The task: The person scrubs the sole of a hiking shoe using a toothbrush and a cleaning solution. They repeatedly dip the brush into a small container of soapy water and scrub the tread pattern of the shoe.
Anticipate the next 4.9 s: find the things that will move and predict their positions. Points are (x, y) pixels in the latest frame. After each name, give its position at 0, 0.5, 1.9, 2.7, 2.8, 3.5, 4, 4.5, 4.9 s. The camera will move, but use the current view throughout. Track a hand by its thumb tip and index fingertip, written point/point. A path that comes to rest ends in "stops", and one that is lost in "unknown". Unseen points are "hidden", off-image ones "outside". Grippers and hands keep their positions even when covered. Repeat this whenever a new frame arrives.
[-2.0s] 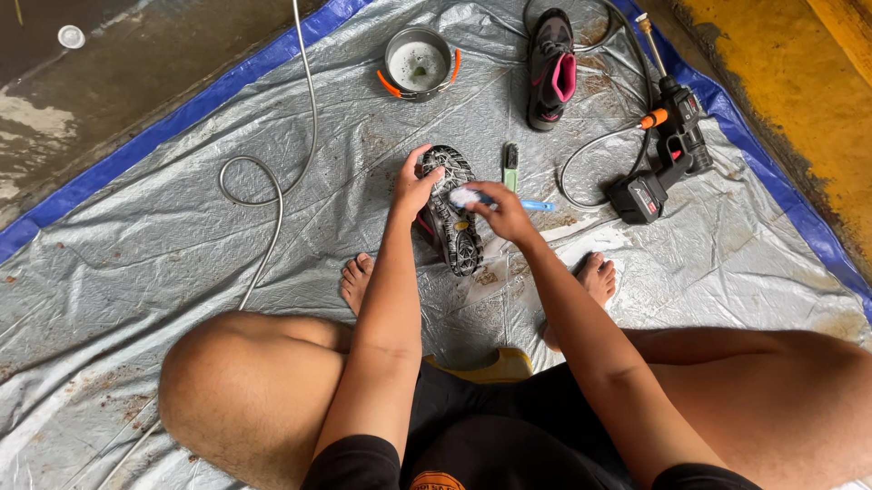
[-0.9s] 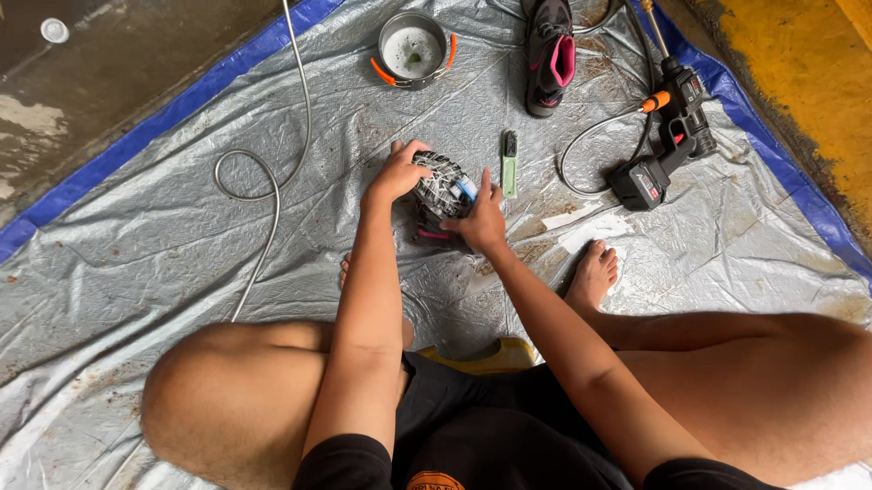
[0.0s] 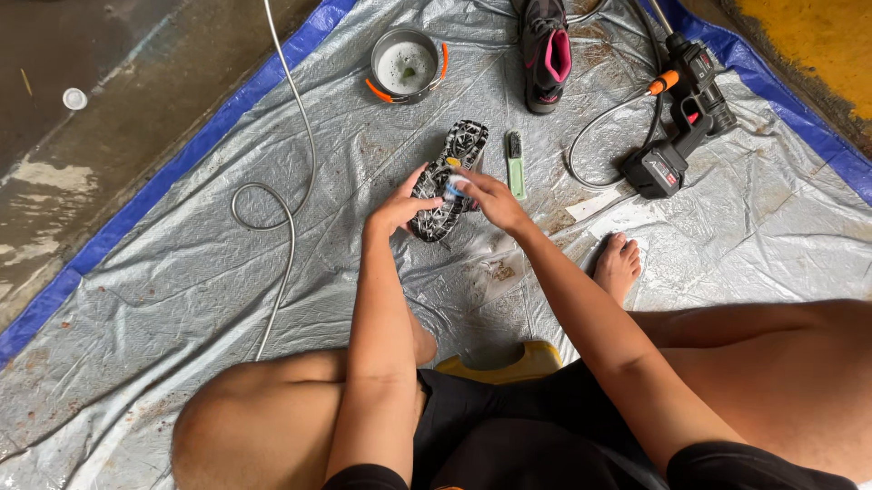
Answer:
blue brush with white bristles: (490, 204) (515, 197) (498, 194) (498, 192) (505, 190) (496, 199) (492, 200) (492, 204) (492, 208)
right hand: (456, 181)/(450, 168) (464, 178)/(469, 163) (450, 189)/(448, 172) (452, 192)/(448, 175) (460, 177)/(461, 159) (450, 184)/(447, 171) (451, 188)/(450, 184) stops

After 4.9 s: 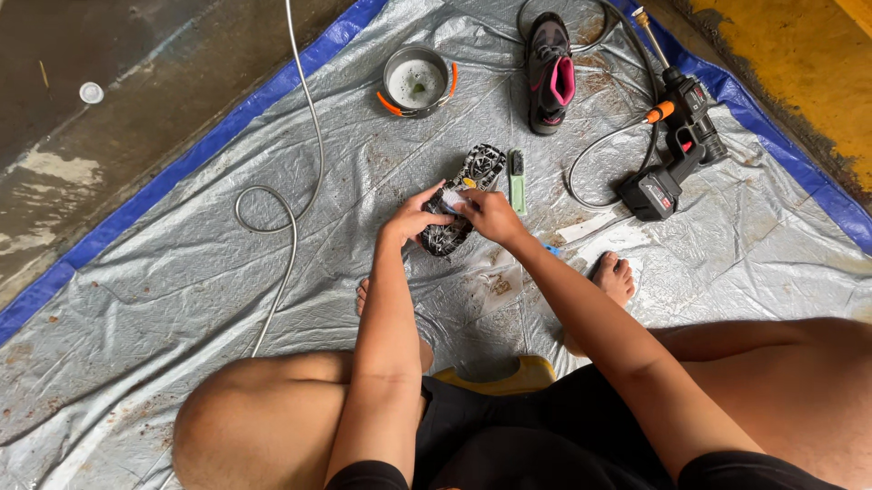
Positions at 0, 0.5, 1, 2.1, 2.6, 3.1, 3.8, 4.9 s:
blue brush with white bristles: (501, 225) (529, 215) (536, 223) (538, 212) (516, 212) (508, 201) (512, 205) (496, 200)
left hand: (459, 220)/(446, 183) (463, 218)/(450, 182) (463, 217)/(448, 180) (456, 210)/(443, 179) (457, 213)/(446, 177) (457, 211)/(449, 179) (456, 208)/(447, 178) (481, 240)/(450, 187)
right hand: (458, 206)/(455, 196) (484, 204)/(480, 199) (493, 212)/(491, 203) (497, 196)/(498, 188) (473, 200)/(474, 189) (465, 181)/(466, 168) (470, 183)/(471, 171) (462, 175)/(469, 167)

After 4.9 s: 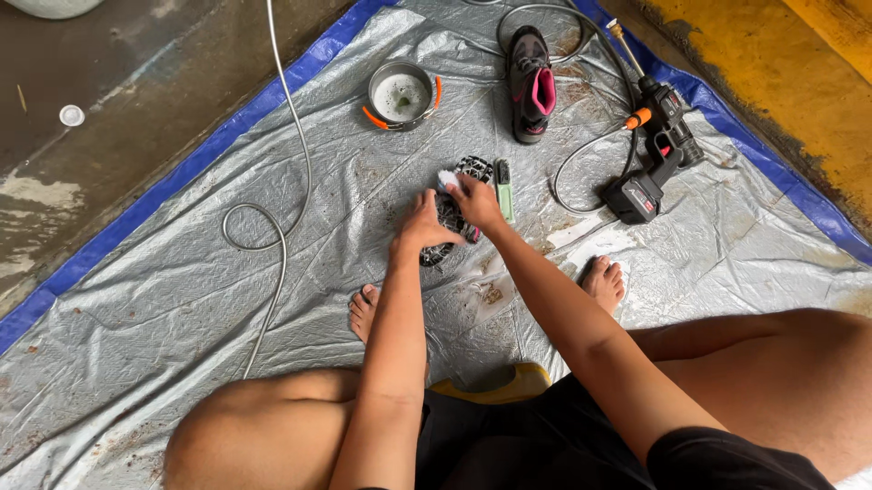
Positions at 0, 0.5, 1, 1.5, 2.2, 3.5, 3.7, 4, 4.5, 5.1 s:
blue brush with white bristles: (481, 208) (509, 223) (509, 224) (508, 223) (509, 227) (504, 223) (498, 219) (498, 212) (503, 214) (509, 225)
right hand: (447, 185)/(453, 177) (464, 215)/(465, 206) (466, 220)/(465, 210) (463, 216)/(463, 202) (465, 216)/(466, 206) (462, 211)/(462, 195) (454, 207)/(455, 194) (458, 196)/(460, 183) (456, 206)/(459, 195) (466, 223)/(462, 210)

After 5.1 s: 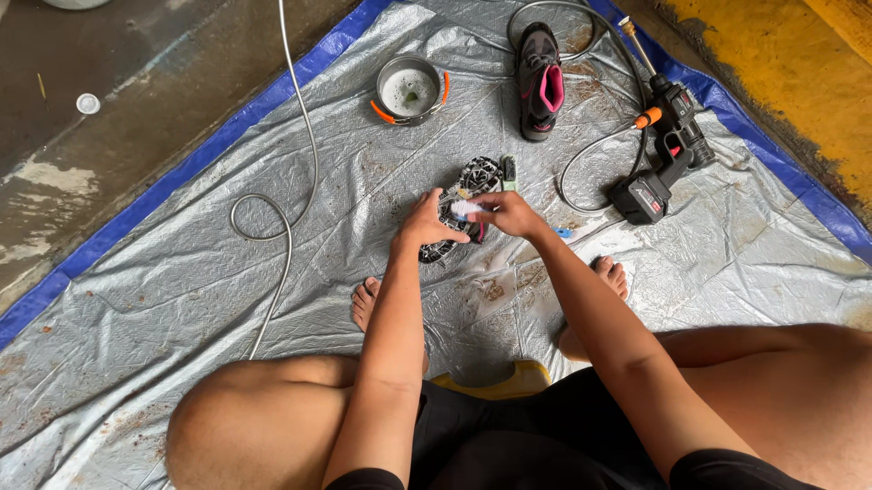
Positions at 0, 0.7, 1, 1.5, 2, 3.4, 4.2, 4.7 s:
left hand: (470, 244)/(441, 192) (469, 242)/(442, 190) (471, 245)/(439, 188) (467, 245)/(434, 199) (468, 243)/(438, 201) (473, 241)/(448, 185) (464, 224)/(435, 195) (459, 218)/(429, 199)
right hand: (468, 217)/(465, 204) (461, 213)/(461, 199) (462, 216)/(461, 201) (459, 214)/(460, 196) (461, 202)/(460, 190) (486, 192)/(485, 179) (478, 202)/(480, 187) (484, 197)/(486, 183)

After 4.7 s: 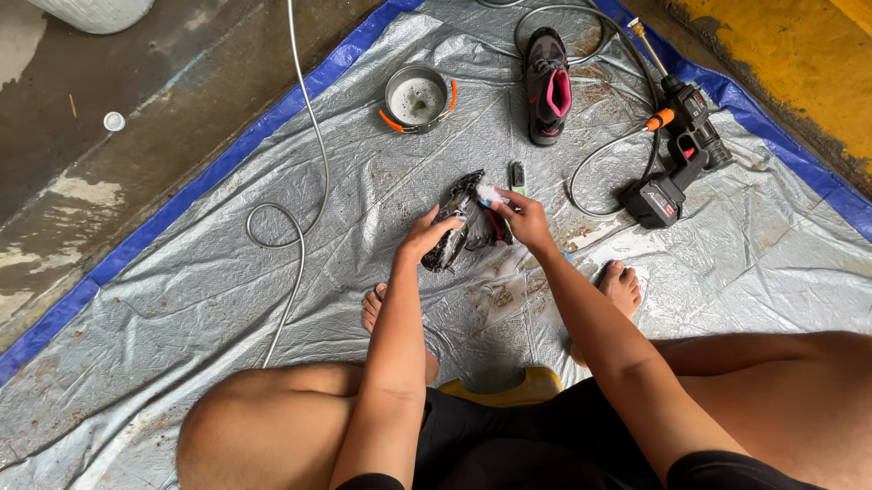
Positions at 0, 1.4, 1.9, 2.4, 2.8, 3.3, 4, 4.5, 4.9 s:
black and pink hiking shoe: (461, 222) (469, 206) (476, 210) stops
blue brush with white bristles: (520, 222) (519, 215) (522, 219) (522, 209) (520, 200) (531, 208) (537, 230) (540, 234) (522, 216)
left hand: (467, 225)/(437, 206) (473, 238)/(449, 182) (481, 247)/(456, 190) (488, 247)/(461, 192) (492, 248)/(464, 194) (491, 245)/(462, 191) (490, 244)/(455, 195) stops
right hand: (492, 203)/(495, 188) (480, 197)/(482, 182) (483, 204)/(484, 191) (485, 190)/(483, 179) (480, 184)/(479, 175) (492, 189)/(495, 179) (504, 206)/(506, 196) (503, 208)/(506, 198) (493, 190)/(497, 180)

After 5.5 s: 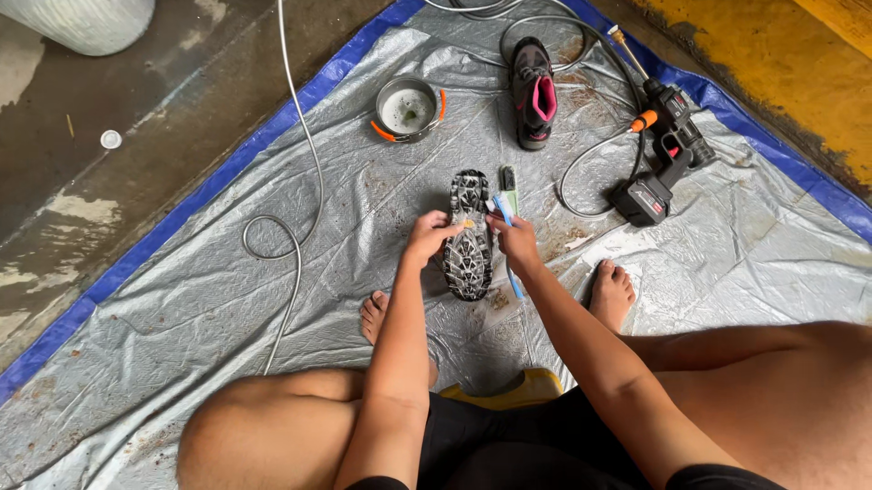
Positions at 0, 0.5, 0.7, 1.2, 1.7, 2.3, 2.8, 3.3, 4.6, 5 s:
black and pink hiking shoe: (467, 235) (456, 215) (458, 213) (460, 212) (461, 215) (459, 214) (461, 213) (463, 215) (455, 227) (461, 212)
blue brush with white bristles: (508, 245) (526, 215) (516, 201) (520, 187) (523, 157) (512, 171) (515, 177) (507, 187) (491, 246) (490, 230)
left hand: (467, 228)/(453, 219) (458, 220)/(436, 198) (457, 216)/(438, 192) (459, 217)/(440, 191) (456, 215)/(437, 196) (455, 214)/(436, 193) (456, 218)/(439, 195) (458, 215)/(442, 192) (453, 231)/(444, 178) (456, 237)/(436, 195)
right hand: (487, 218)/(489, 219) (495, 190)/(500, 173) (472, 197)/(474, 175) (472, 201)/(472, 197) (477, 186)/(476, 184) (466, 193)/(465, 195) (475, 192)/(468, 184) (467, 201)/(461, 182) (478, 205)/(469, 215) (475, 205)/(473, 203)

